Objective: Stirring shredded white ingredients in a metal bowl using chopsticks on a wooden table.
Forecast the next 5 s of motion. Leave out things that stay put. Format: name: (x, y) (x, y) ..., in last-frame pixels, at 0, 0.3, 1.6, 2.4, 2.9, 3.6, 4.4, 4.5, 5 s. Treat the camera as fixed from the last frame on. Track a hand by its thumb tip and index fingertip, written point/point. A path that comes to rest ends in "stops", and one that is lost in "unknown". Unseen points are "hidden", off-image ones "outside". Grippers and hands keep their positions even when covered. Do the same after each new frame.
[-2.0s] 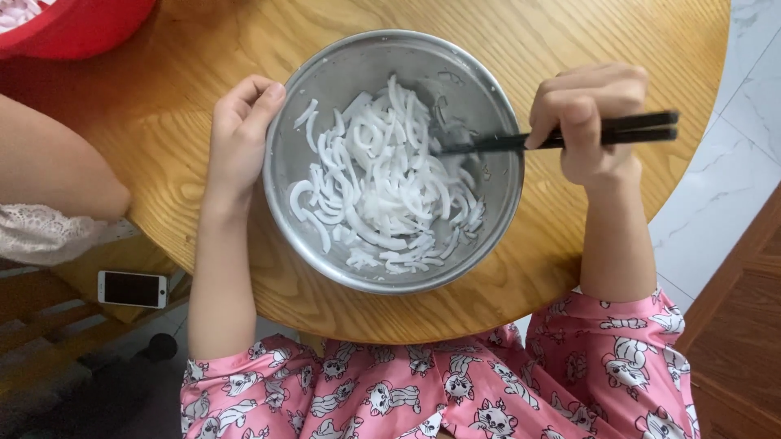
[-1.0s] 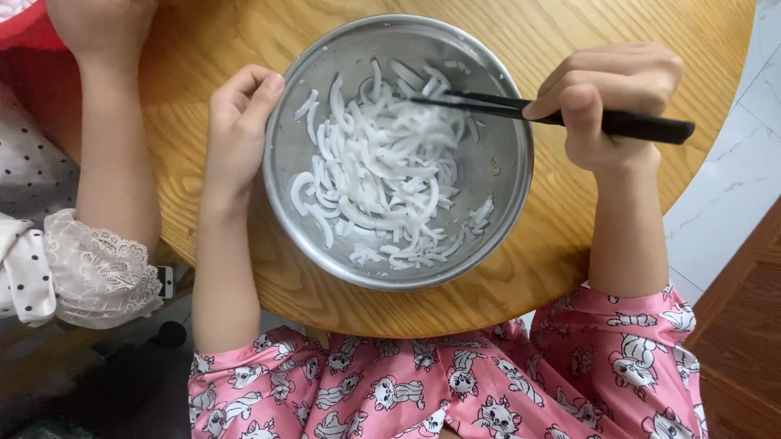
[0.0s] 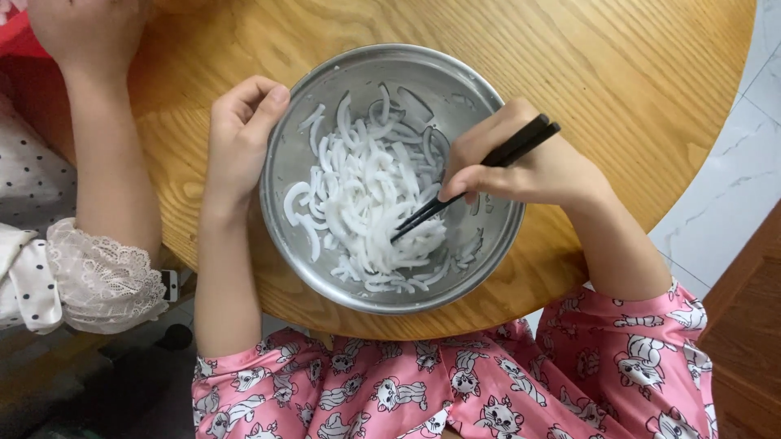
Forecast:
pair of black chopsticks: (476, 178) (454, 177) (551, 181) (447, 173) (562, 213) (439, 195) (552, 165) (567, 175) (452, 201)
right hand: (446, 193)/(455, 200) (429, 195)/(430, 195) (515, 142)/(512, 200) (417, 208)/(421, 179) (543, 190)/(544, 225) (405, 231)/(421, 210) (529, 146)/(544, 186) (542, 144)/(544, 194) (421, 249)/(424, 220)

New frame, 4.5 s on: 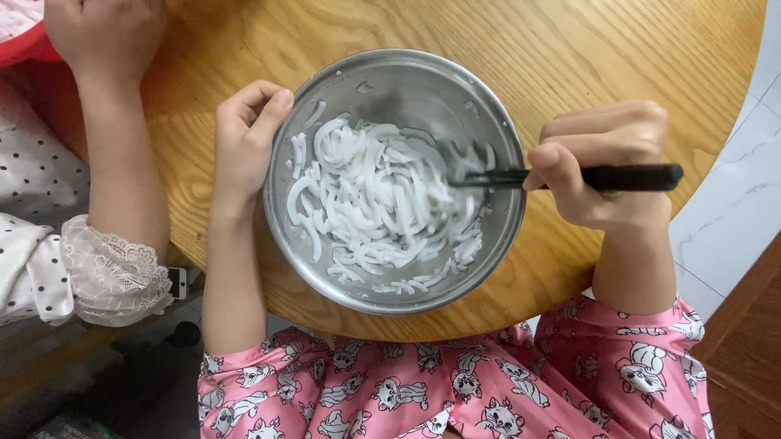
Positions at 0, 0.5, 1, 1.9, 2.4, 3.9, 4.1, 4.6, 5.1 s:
pair of black chopsticks: (565, 179) (451, 203) (484, 156) (449, 182) (551, 173) (565, 199) (550, 186) (440, 187) (551, 208)
right hand: (539, 148)/(543, 198) (419, 250)/(423, 222) (454, 176)/(465, 164) (423, 217)/(422, 193) (529, 158)/(541, 189) (544, 191)/(553, 218) (521, 147)/(517, 204) (412, 202)/(416, 200) (524, 198)/(532, 222)

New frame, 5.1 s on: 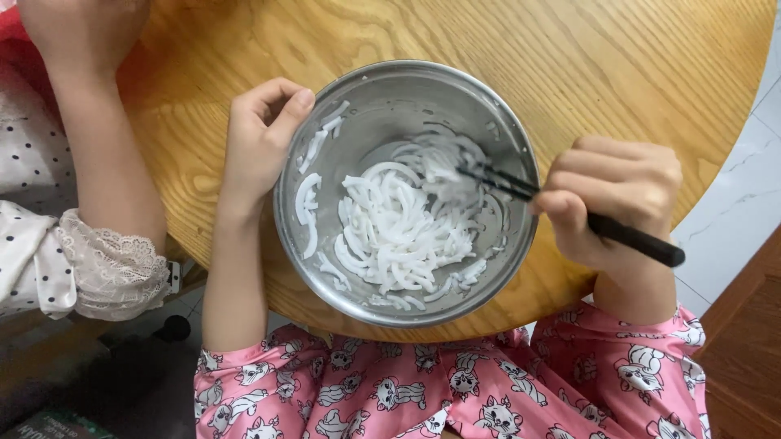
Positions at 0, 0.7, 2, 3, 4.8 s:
pair of black chopsticks: (570, 212) (467, 190) (490, 178) (592, 111) hidden
metal bowl of white shreds: (405, 193) (404, 194) (407, 193) (435, 191) (435, 191)
left hand: (313, 90)/(320, 113) (313, 93)/(320, 112) (314, 91)/(321, 113) (282, 71)/(297, 73) (111, 258)/(122, 261)
right hand: (547, 201)/(546, 226) (439, 194)/(433, 207) (446, 214)/(466, 187) (643, 39)/(562, 123) unknown

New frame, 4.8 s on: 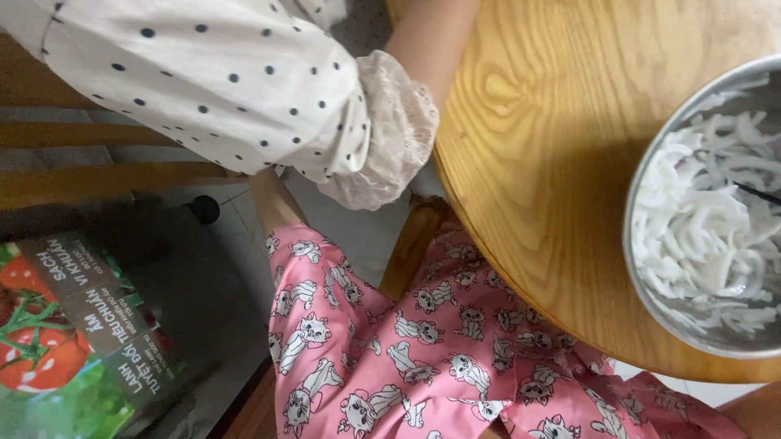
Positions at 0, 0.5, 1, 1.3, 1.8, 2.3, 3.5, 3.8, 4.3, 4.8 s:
left hand: (221, 119)/(227, 127) (291, 193)/(267, 199) (335, 241)/(351, 232) (490, 248)/(536, 243) unknown

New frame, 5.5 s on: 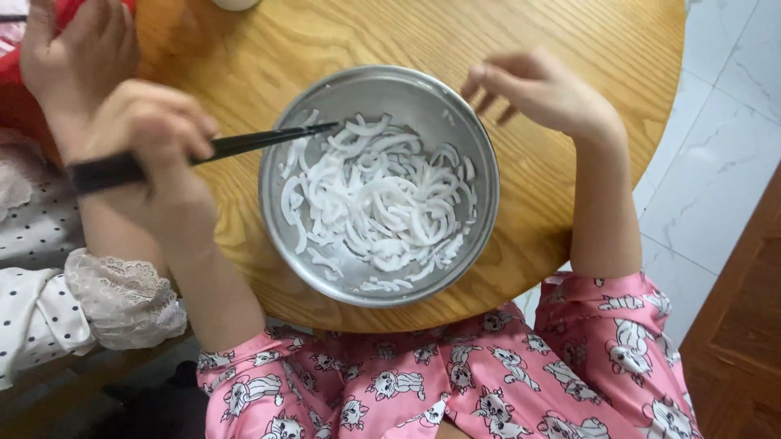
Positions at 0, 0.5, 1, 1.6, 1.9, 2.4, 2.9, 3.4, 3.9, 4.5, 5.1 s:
pair of black chopsticks: (205, 151) (169, 167) (223, 150) (233, 126) (233, 126) (233, 126) (233, 126) (174, 158) (318, 205) (265, 185) (309, 170)
metal bowl of white shreds: (379, 185) (379, 185) (379, 185) (379, 185) (379, 185) (379, 185) (379, 185) (368, 144) (369, 148) stops
left hand: (160, 107)/(211, 144) (126, 136)/(173, 164) (208, 80)/(220, 146) outside outside outside (70, 36)/(73, 13) (170, 115)/(211, 156) (356, 214)/(362, 194) (284, 158)/(297, 173) (316, 184)/(323, 180)
right hand: (474, 62)/(466, 91) (482, 83)/(475, 128) (498, 155)/(484, 172) (474, 32)/(459, 64) outside/(510, 27) outside/(528, 18) (500, 25)/outside (485, 50)/(468, 59) (463, 70)/(458, 95) (463, 66)/(451, 86) (465, 68)/(451, 84)

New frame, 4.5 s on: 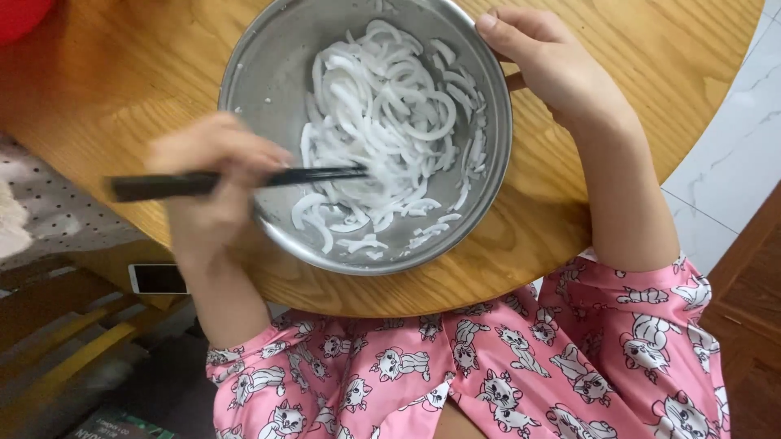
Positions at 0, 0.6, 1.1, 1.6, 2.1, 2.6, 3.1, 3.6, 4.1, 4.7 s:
pair of black chopsticks: (239, 180) (290, 162) (268, 181) (314, 174) (213, 183) (287, 227) (242, 142) (245, 228) (307, 185) (210, 145)
left hand: (256, 152)/(275, 166) (296, 183)/(305, 178) (289, 189)/(292, 182) (325, 188)/(332, 183) (235, 160)/(240, 158) (289, 238)/(311, 238) (255, 156)/(246, 149) (253, 244)/(275, 222) (331, 194)/(334, 189) (228, 134)/(223, 130)
right hand: (481, 18)/(465, 44) (483, 19)/(464, 40) (481, 22)/(467, 49) (481, 22)/(476, 57) (483, 22)/(477, 58) (481, 22)/(485, 60) (482, 21)/(480, 60) (483, 19)/(490, 59) stops

